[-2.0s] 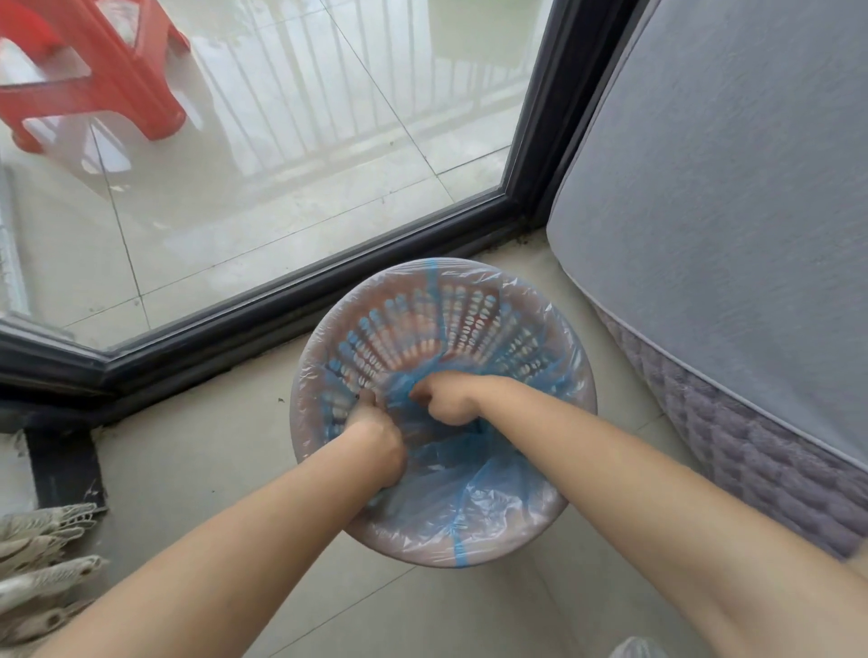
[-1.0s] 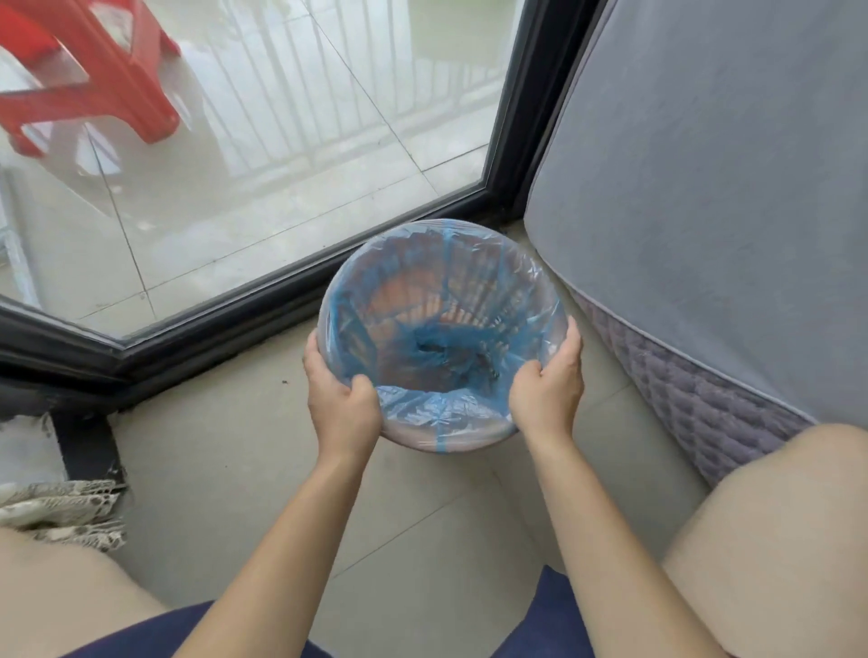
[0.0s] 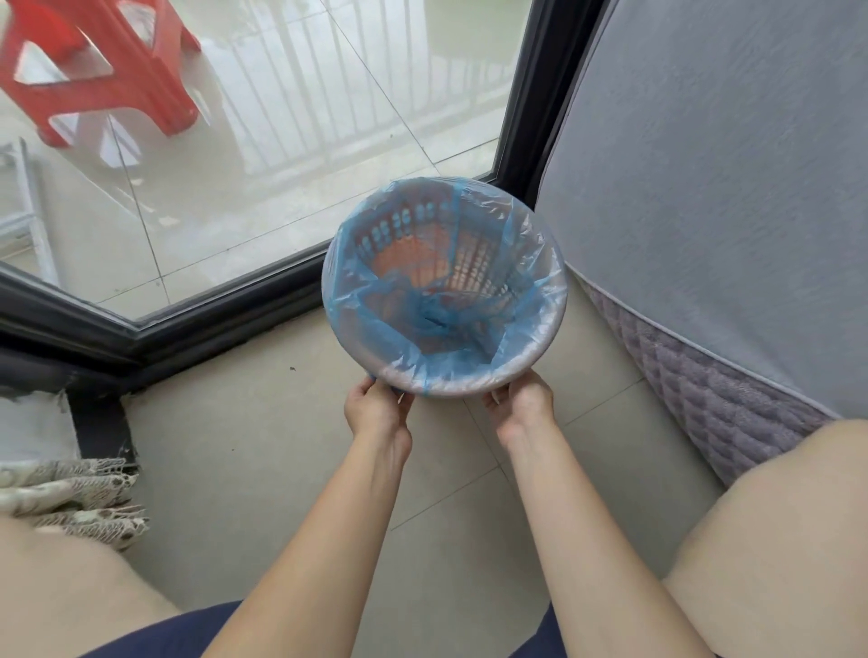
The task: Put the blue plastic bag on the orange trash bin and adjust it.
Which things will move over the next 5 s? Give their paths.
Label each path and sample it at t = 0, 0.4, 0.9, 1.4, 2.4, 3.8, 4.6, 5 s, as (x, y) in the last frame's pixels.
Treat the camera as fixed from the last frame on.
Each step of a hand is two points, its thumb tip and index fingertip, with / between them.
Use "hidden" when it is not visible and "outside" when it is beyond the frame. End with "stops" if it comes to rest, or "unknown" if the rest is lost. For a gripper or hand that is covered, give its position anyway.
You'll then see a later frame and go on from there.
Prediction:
orange plastic trash bin: (445, 289) (445, 284) (440, 315) (444, 331) (449, 364) (419, 276) stops
blue plastic bag: (445, 305) (444, 299) (441, 331) (445, 348) (452, 383) (430, 294) stops
left hand: (398, 381)/(398, 363) (356, 304)/(320, 303) (328, 304)/(334, 236) (341, 294)/(357, 229) (331, 355)/(320, 300) (440, 369)/(409, 342) (432, 350)/(409, 355) (442, 367)/(420, 327)
right hand: (503, 368)/(498, 348) (545, 307)/(525, 307) (540, 314)/(517, 317) (538, 315)/(517, 325) (469, 241)/(463, 278) (526, 302)/(494, 327) (536, 305)/(491, 318) (513, 314)/(492, 322)

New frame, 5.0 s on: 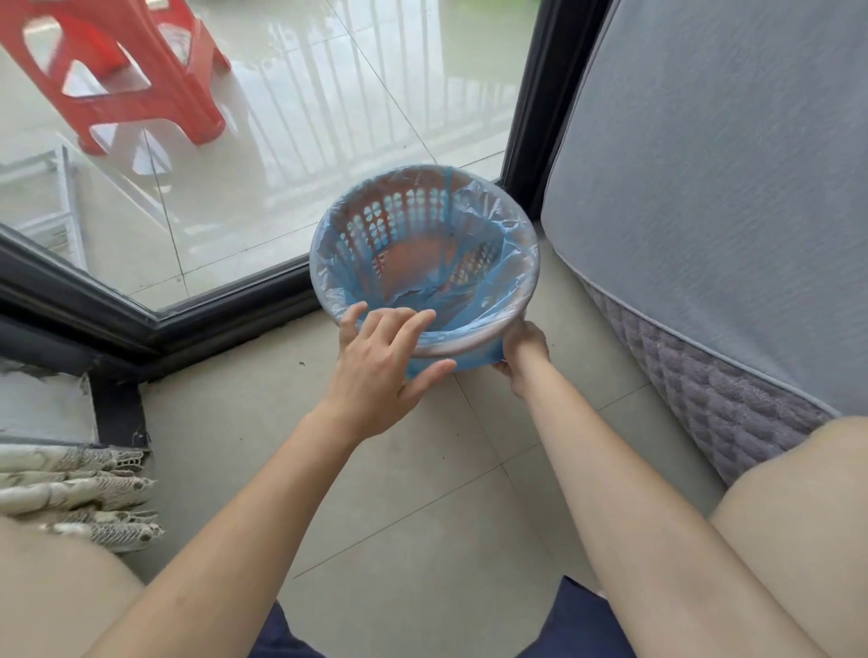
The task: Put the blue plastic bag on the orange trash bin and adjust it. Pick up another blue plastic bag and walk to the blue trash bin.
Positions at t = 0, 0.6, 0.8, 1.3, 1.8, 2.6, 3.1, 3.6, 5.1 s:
orange plastic trash bin: (425, 266) (454, 296) (464, 319) (467, 313) (467, 313) (467, 313) (465, 295) (465, 278) hidden
blue plastic bag: (431, 285) (454, 312) (463, 333) (466, 355) (465, 349) (463, 343) (462, 315) (460, 299) hidden
left hand: (443, 355)/(423, 318) (367, 331)/(367, 274) (393, 373)/(367, 311) (419, 347)/(425, 345) (435, 331)/(435, 334) (461, 289)/(455, 274) (407, 293)/(380, 252) (380, 346)/(364, 324) unknown
right hand: (515, 313)/(496, 322) (551, 305)/(565, 263) (562, 316)/(573, 270) (473, 361)/(472, 354) (484, 372)/(486, 365) (471, 317)/(470, 321) (533, 286)/(573, 246) (543, 339)/(568, 315) unknown

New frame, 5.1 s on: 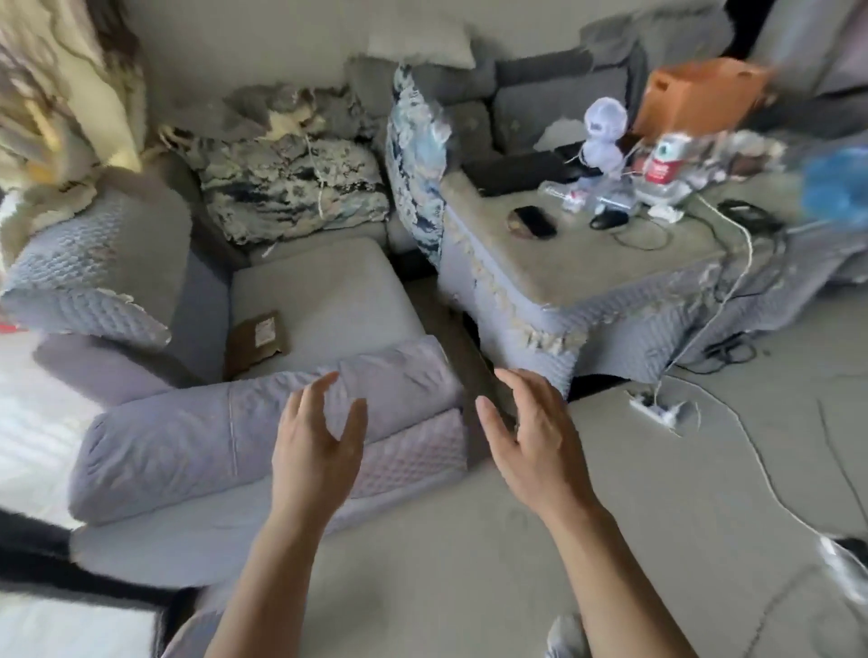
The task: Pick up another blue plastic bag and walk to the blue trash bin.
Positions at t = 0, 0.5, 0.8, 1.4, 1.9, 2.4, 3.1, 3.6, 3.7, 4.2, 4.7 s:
blue plastic bag: (835, 186) (835, 186) (835, 186) (835, 186) (835, 186) (835, 186) (835, 186) (835, 191) (839, 191) outside outside
left hand: (360, 401)/(335, 374) (745, 299)/(728, 279) (785, 287)/(773, 279) outside outside outside outside/(853, 183) (866, 188)/(845, 203) (864, 186)/(845, 200) outside outside
right hand: (483, 399)/(496, 370) (837, 335)/(840, 324) (842, 325)/(845, 320) outside outside outside outside/(838, 159) outside/(826, 173) outside/(835, 179) outside outside

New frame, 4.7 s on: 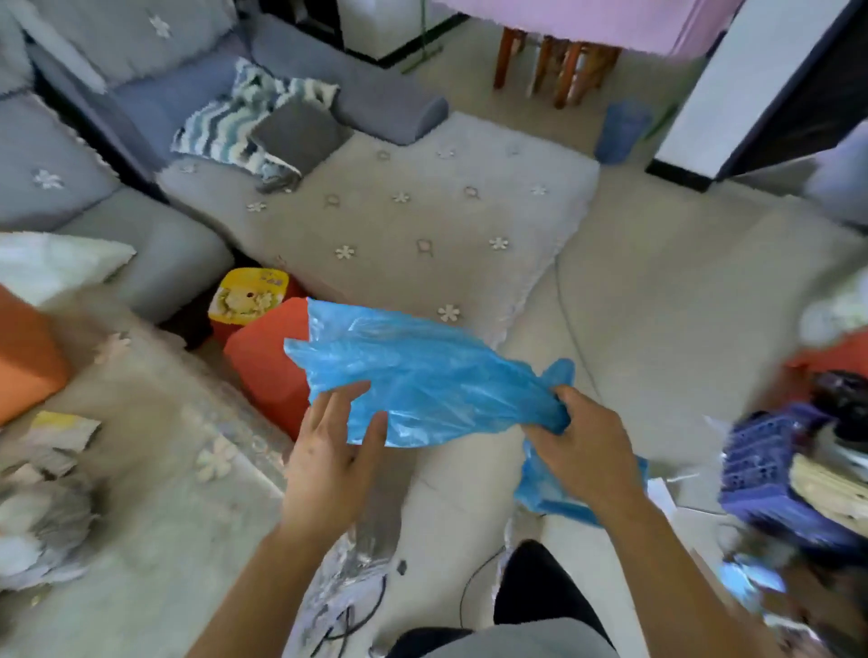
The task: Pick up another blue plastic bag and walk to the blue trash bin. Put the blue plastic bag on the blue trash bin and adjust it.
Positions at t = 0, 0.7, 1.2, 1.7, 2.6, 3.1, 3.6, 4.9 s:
blue plastic bag: (448, 384) (634, 197) (706, 90) (738, 49) outside outside outside (623, 130)
left hand: (383, 416)/(370, 389) (609, 178)/(596, 162) (689, 52)/(670, 55) (736, 7)/outside outside outside outside (622, 132)/(624, 134)
right hand: (524, 417)/(540, 422) (683, 203)/(695, 200) (744, 93)/(757, 83) (768, 37)/(773, 35) outside outside outside (632, 116)/(636, 120)

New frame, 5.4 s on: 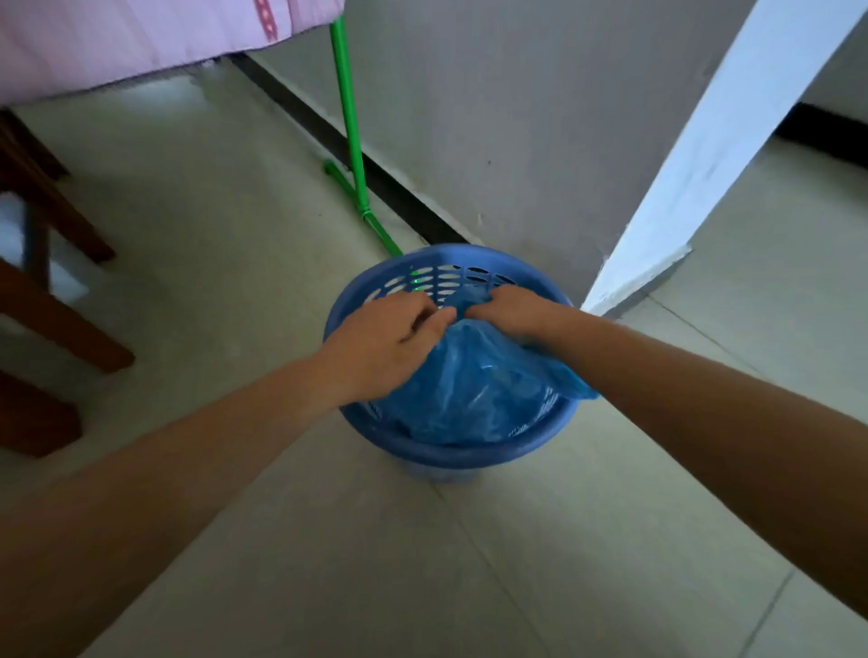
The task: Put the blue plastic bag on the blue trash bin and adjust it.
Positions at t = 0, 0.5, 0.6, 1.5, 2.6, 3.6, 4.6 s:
blue plastic bag: (468, 380) (466, 362) (464, 355) (462, 356) (456, 326) (453, 332) (441, 322)
left hand: (453, 310)/(433, 338) (414, 311)/(398, 337) (407, 302)/(397, 327) (456, 273)/(411, 275) (419, 257)/(383, 254) (418, 276)/(390, 268) (402, 245)/(369, 247)
right hand: (466, 314)/(470, 326) (489, 269)/(496, 292) (484, 255)/(532, 243) (480, 291)/(485, 292) (518, 265)/(530, 249) (448, 242)/(456, 248) (481, 235)/(466, 235)

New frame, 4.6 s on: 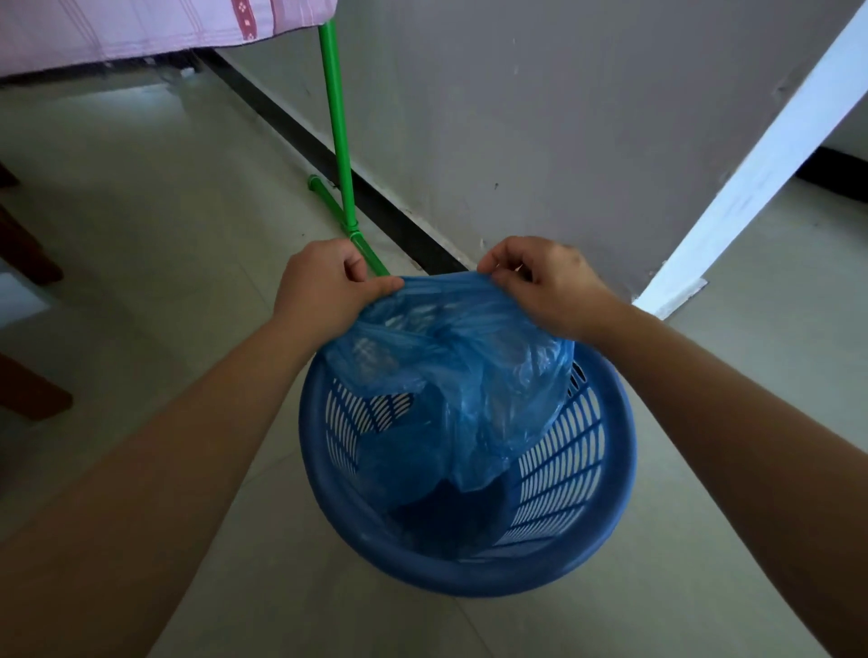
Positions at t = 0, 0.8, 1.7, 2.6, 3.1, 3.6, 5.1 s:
blue plastic bag: (448, 373) (468, 391) (436, 360) (487, 353) (517, 372) (457, 341) (467, 351)
blue plastic trash bin: (467, 448) (464, 460) (477, 434) (505, 429) (546, 429) (491, 383) (492, 380)
left hand: (402, 279)/(362, 282) (437, 314)/(368, 329) (346, 257)/(354, 306) (341, 354)/(350, 347) (401, 359)/(405, 389) (354, 325)/(357, 351) (455, 423)/(450, 423)
right hand: (497, 270)/(479, 269) (531, 300)/(520, 326) (431, 420)/(450, 349) (393, 419)/(395, 375) (411, 483)/(422, 468) (473, 497)/(410, 467) (575, 431)/(549, 428)

